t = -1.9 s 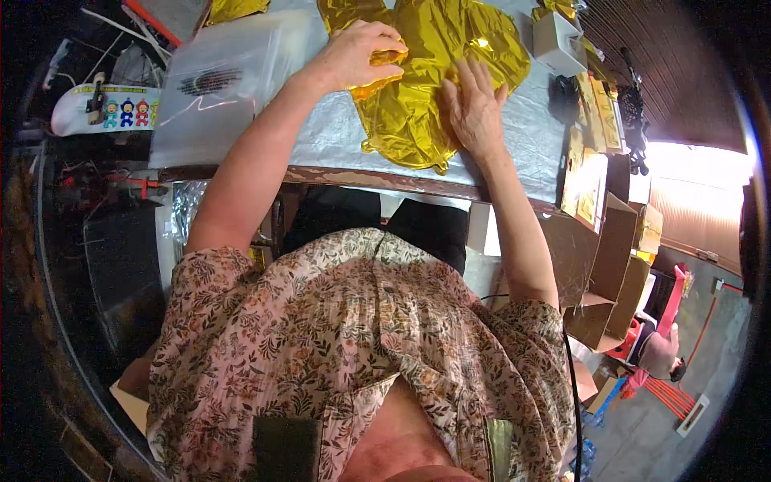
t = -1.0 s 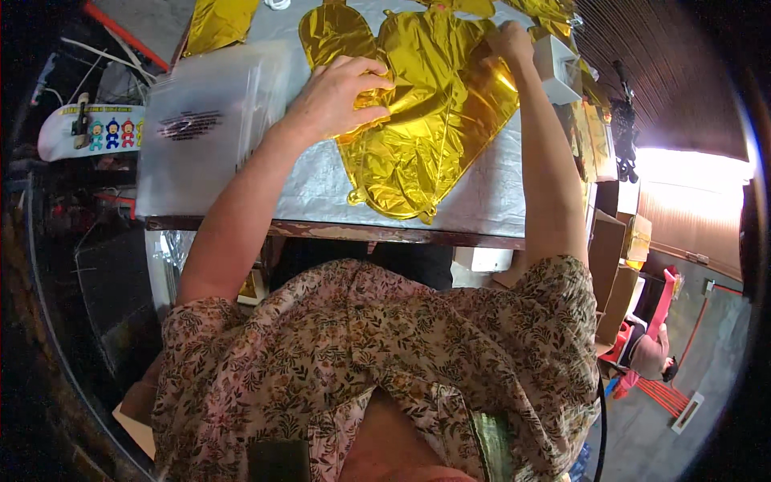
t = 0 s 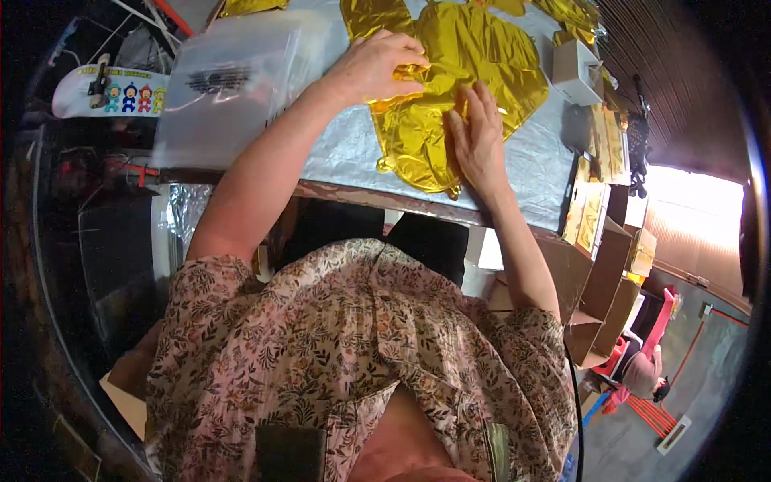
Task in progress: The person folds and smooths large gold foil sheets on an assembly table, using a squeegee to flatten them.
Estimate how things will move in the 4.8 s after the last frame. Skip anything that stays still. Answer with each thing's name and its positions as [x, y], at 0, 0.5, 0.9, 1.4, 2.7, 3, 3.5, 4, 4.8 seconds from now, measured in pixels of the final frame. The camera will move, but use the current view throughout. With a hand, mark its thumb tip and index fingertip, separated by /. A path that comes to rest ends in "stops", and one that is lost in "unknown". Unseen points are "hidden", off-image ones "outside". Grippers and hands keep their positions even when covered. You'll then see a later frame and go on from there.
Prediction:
gold foil balloon sheet: [446, 87] [444, 92] [440, 84] [443, 81] [440, 77] [438, 77] [442, 81] [443, 76] [441, 56]
left hand: [416, 88]/[423, 64] [418, 84]/[420, 61] [415, 86]/[420, 62] [412, 86]/[420, 62] [392, 58]/[391, 25] [394, 60]/[390, 26] [403, 57]/[394, 24] [419, 76]/[421, 52] [606, 108]/[604, 101]
right hand: [453, 114]/[467, 88] [450, 113]/[462, 92] [450, 113]/[463, 90] [450, 113]/[464, 90] [432, 128]/[450, 92] [430, 129]/[447, 93] [434, 126]/[451, 91] [429, 129]/[447, 93] [625, 160]/[633, 149]

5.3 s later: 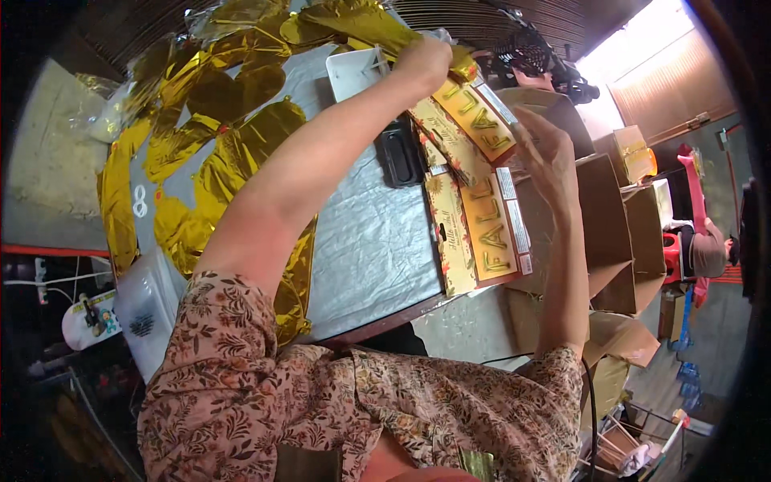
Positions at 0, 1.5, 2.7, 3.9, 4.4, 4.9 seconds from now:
gold foil balloon sheet: [392, 30] [150, 57] [241, 252] [246, 242] [243, 250] [242, 249]

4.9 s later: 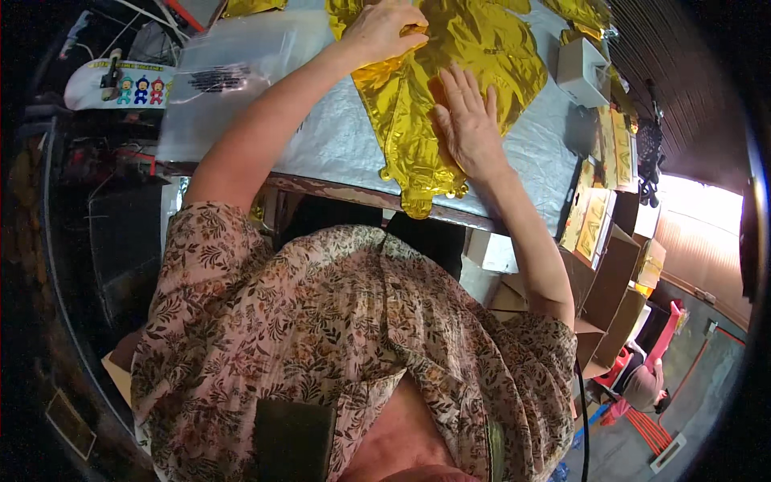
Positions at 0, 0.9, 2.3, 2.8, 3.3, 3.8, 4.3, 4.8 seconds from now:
gold foil balloon sheet: [443, 84] [435, 78] [466, 85] [458, 80] [458, 81] [451, 86] stops
left hand: [420, 35]/[422, 24] [367, 66]/[355, 41] [468, 52]/[483, 27] [401, 33]/[407, 24] [407, 46]/[415, 31] [413, 56]/[421, 30] stops
right hand: [440, 108]/[446, 71] [430, 109]/[434, 75] [427, 110]/[435, 77] [428, 111]/[435, 78] [429, 114]/[437, 82] [429, 114]/[429, 85] [408, 124]/[410, 102] [422, 144]/[419, 114]

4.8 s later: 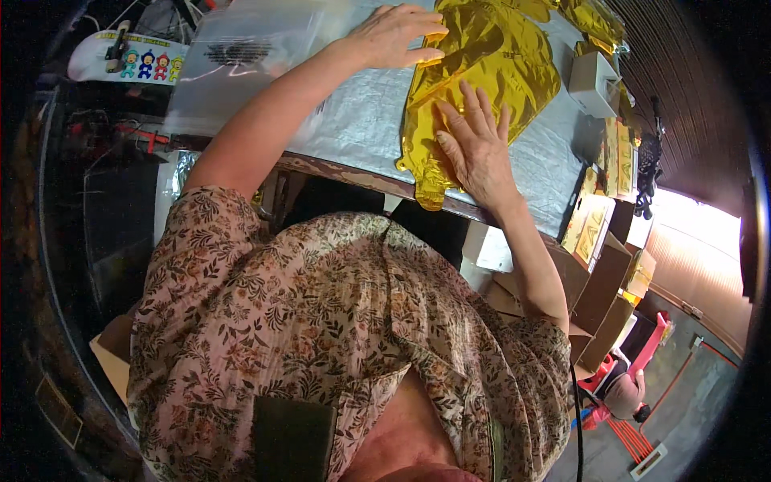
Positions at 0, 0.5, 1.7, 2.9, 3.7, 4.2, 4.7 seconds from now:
left hand: [432, 54]/[443, 29] [433, 69]/[443, 29] [434, 73]/[447, 31] [431, 73]/[444, 32] [468, 30]/[480, 20] [484, 50]/[489, 33] [487, 54]/[492, 36]
right hand: [437, 138]/[437, 108] [439, 135]/[438, 103] [466, 111]/[475, 79] [420, 145]/[410, 110] [411, 153]/[404, 118] [426, 145]/[419, 109] [531, 98]/[538, 82]

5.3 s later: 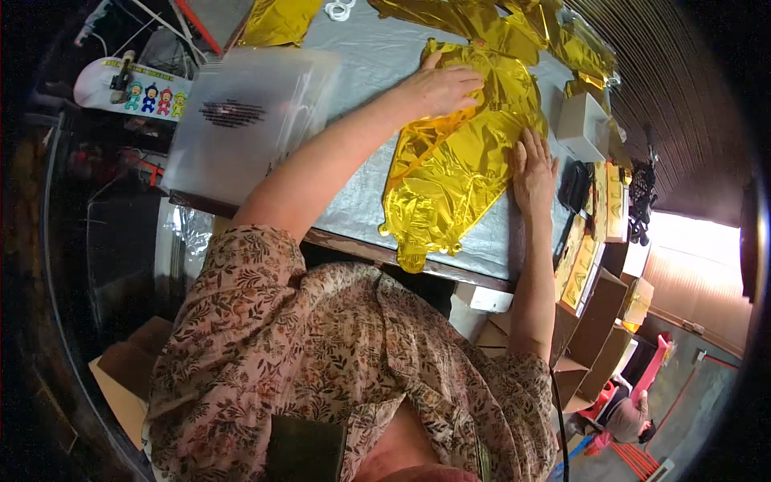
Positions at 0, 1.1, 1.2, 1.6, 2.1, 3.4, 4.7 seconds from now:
gold foil balloon sheet: [460, 145] [457, 140] [456, 141] [454, 140] [455, 141] [456, 149] [448, 158]
left hand: [474, 103]/[479, 83] [440, 31]/[446, 23] [440, 36]/[447, 29] [429, 56]/[437, 48] [430, 68]/[439, 54] [474, 109]/[483, 84] [474, 111]/[463, 96]
right hand: [518, 146]/[527, 130] [439, 149]/[447, 124] [440, 149]/[448, 124] unknown

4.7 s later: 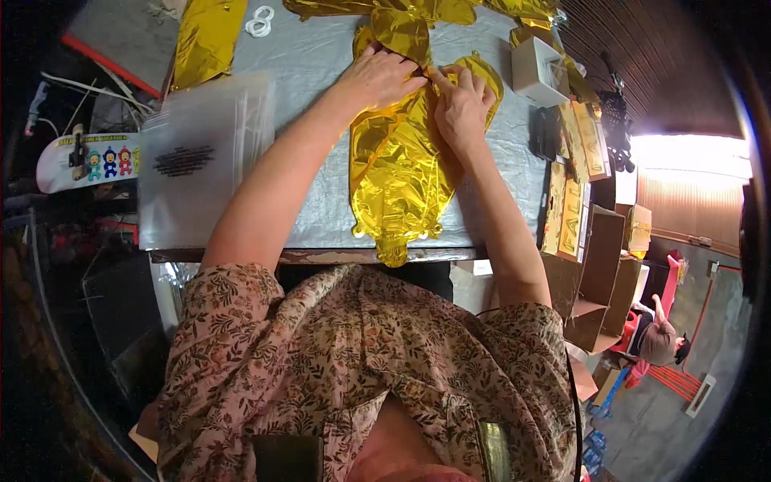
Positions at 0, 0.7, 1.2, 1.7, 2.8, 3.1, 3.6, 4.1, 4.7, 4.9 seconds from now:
left hand: [421, 85]/[407, 73] [404, 53]/[406, 49] [402, 29]/outside [422, 61]/[426, 49] [394, 37]/[407, 33] [415, 58]/[422, 42] [412, 66]/[419, 48] [412, 69]/[417, 56] [415, 62]/[420, 41] [415, 62]/[420, 40]
right hand: [445, 90]/[431, 71] [435, 94]/[432, 75] [434, 98]/[425, 71] [437, 94]/[425, 71] [435, 88]/[422, 69] [432, 90]/[421, 69] [415, 122]/[393, 97] [366, 238]/[341, 199] [438, 130]/[449, 100] [475, 103]/[498, 101]

